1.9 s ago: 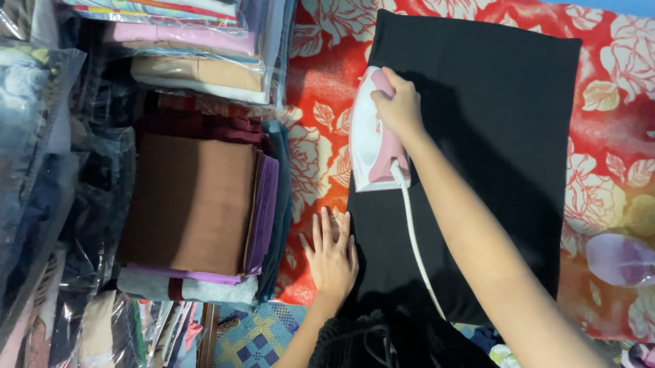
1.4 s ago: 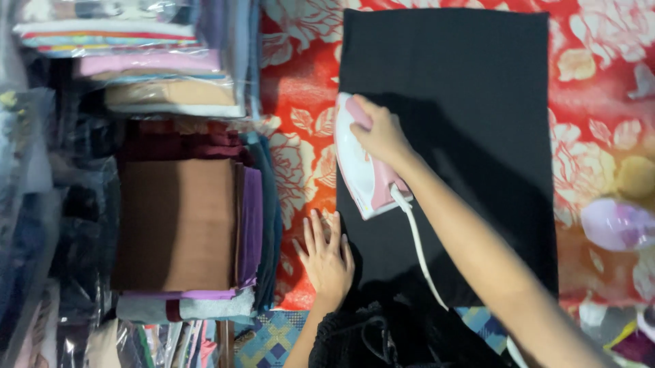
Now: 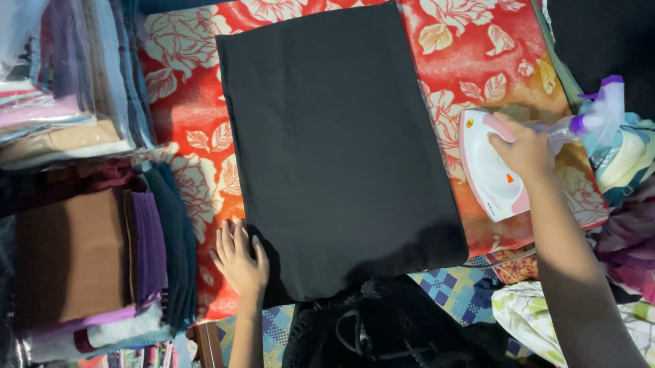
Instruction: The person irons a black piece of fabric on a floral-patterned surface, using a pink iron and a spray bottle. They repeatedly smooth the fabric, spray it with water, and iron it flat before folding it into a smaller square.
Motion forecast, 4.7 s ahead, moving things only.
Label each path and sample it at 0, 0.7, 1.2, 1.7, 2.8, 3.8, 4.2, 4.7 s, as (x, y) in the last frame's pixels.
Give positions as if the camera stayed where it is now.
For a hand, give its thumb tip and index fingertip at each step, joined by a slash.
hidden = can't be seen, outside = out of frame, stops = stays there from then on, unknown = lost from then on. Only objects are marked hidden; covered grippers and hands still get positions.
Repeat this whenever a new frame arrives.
black fabric: (333, 153) (335, 149) (341, 151) (320, 122) (330, 124) (320, 105) (325, 106) (329, 143)
left hand: (256, 240)/(240, 221) (279, 231)/(266, 233) (274, 310)/(277, 304) (240, 192)/(241, 191) (222, 91)/(223, 79) (287, 180)/(254, 155) (251, 209)/(256, 175) (259, 254)/(260, 229)
right hand: (492, 137)/(499, 116) (430, 198)/(438, 192) (457, 274)/(455, 274) (414, 153)/(417, 146) (410, 54)/(408, 49) (385, 150)/(397, 121) (416, 171)/(406, 159) (440, 204)/(437, 197)

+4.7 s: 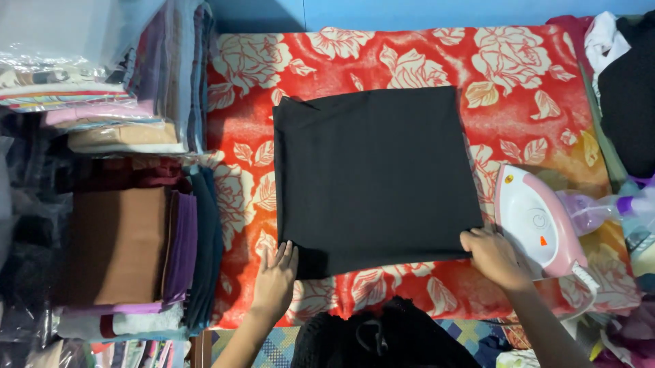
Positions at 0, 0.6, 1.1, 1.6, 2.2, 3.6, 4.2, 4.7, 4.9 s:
black fabric: (375, 180) (376, 193) (372, 180) stops
purple spray bottle: (609, 210) (609, 210) (609, 210) (609, 210) (609, 197) (436, 272) (594, 226) (569, 145) (556, 147)
left hand: (291, 272)/(296, 248) (301, 138)/(291, 116) (375, 208)/(365, 179) (340, 220)/(316, 194) (318, 235)/(295, 210) (249, 236)/(235, 214) (255, 232)/(241, 217) (276, 260)/(269, 265) (274, 261)/(269, 265)
right hand: (474, 257)/(471, 249) (427, 138)/(433, 115) (431, 185)/(450, 164) (578, 225)/outside (607, 181)/(648, 150) (418, 267)/(414, 259) (626, 205)/(631, 196) (569, 130)/(595, 128) (532, 201)/(553, 188)

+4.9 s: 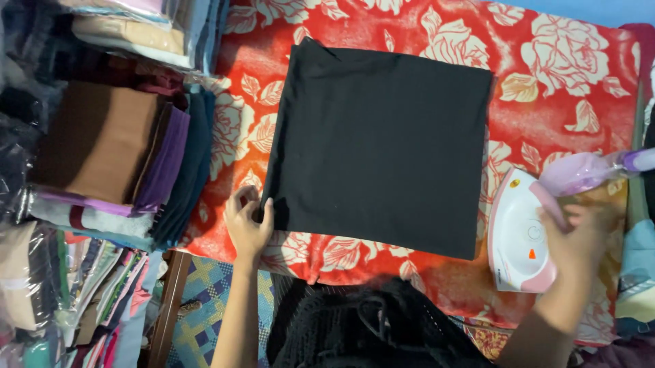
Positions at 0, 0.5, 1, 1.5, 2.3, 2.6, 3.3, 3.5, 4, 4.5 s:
pink and white iron: (525, 233) (399, 202) (333, 194) (332, 185) (329, 212) (338, 217) (393, 220) (401, 228) (435, 226) (433, 221)
left hand: (270, 203)/(263, 205) (272, 215)/(267, 216) (277, 222)/(267, 223) (280, 228)/(269, 226) (232, 189)/(253, 164) (278, 162)/(304, 158) (307, 185)/(307, 161) (319, 201)/(324, 170) (332, 206)/(321, 172) (343, 227)/(322, 172)
right hand: (542, 217)/(568, 210) (402, 199)/(410, 169) (308, 175)/(328, 166) (306, 158)/(324, 152) (299, 216)/(304, 198) (311, 234)/(311, 217) (382, 208)/(388, 214) (392, 218)/(403, 227) (437, 202)/(445, 219) (432, 200)/(442, 216)

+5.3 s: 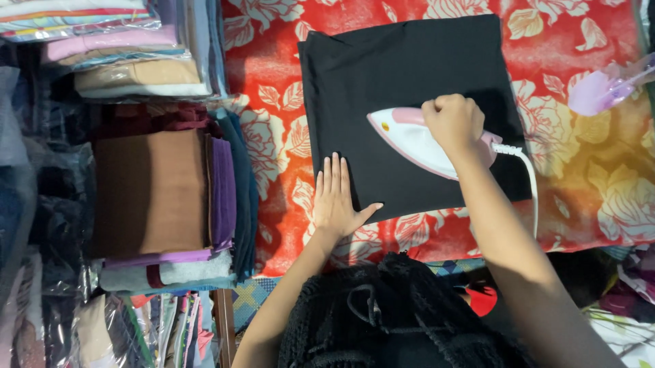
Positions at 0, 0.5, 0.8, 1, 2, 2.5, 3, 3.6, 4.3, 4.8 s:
pink and white iron: (432, 141) (412, 128) (392, 143) (382, 130) (341, 146) (344, 160) (431, 173) (449, 171) (502, 100) (500, 76)
left hand: (381, 208)/(343, 160) (380, 207)/(341, 159) (363, 205)/(345, 176) (361, 216)/(338, 183) (338, 228)/(327, 222) (336, 230)/(326, 223) (337, 235)/(328, 225) (400, 169)/(388, 141) (412, 177)/(390, 144) (407, 177)/(386, 144)
right hand: (433, 104)/(437, 124) (406, 94)/(414, 107) (381, 116)/(393, 129) (364, 96)/(384, 114) (327, 113)/(325, 94) (328, 136)/(319, 113) (424, 169)/(409, 150) (424, 165)/(413, 142) (506, 64)/(509, 45) (502, 36)/(508, 18)

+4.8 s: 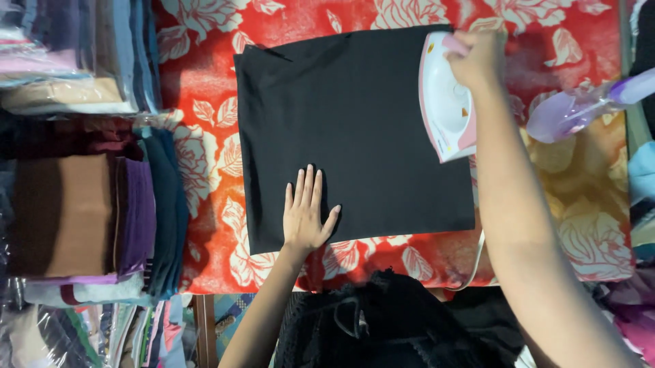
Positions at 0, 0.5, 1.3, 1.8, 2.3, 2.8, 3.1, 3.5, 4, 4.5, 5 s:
pink and white iron: (450, 97) (435, 189) (412, 79) (415, 179) (401, 136) (393, 75) (390, 125) (380, 179) (367, 86) (367, 175) (361, 133)
left hand: (337, 207)/(317, 172) (343, 219)/(313, 174) stops
right hand: (451, 53)/(457, 33) (428, 155)/(434, 133) (409, 33)/(414, 14) (408, 146)/(413, 125) (393, 103)/(395, 83) (386, 31)/(388, 11) (379, 90)/(381, 70) (371, 150)/(371, 129) (352, 45)/(356, 25) (356, 150)/(352, 130) (347, 99)/(346, 81)

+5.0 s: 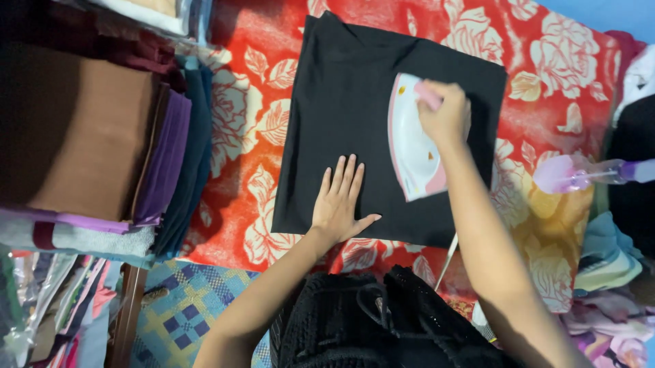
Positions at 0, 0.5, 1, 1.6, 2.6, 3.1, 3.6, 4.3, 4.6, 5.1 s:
black fabric: (392, 138) (392, 138) (392, 138) (392, 138) (392, 138) (392, 138) (392, 138) (392, 138) (392, 138) (394, 163)
pink and white iron: (419, 138) (420, 111) (403, 163) (364, 78) (357, 94) (413, 128) (464, 169) (528, 234) (545, 246) (545, 246)
left hand: (379, 218)/(361, 165) (378, 213)/(357, 167) (377, 214)/(360, 167) (378, 212)/(358, 166) (339, 198)/(301, 162) (342, 200)/(304, 162) (349, 204)/(311, 163) (351, 213)/(318, 168) (326, 169)/(297, 139) (328, 75)/(303, 55)
right hand: (419, 102)/(425, 86) (423, 71)/(426, 55) (385, 139)/(383, 120) (330, 42)/(333, 24) (325, 58)/(329, 43) (387, 91)/(395, 76) (463, 129)/(473, 115) (556, 201)/(563, 200) (517, 190)/(526, 176) (482, 119)/(500, 117)

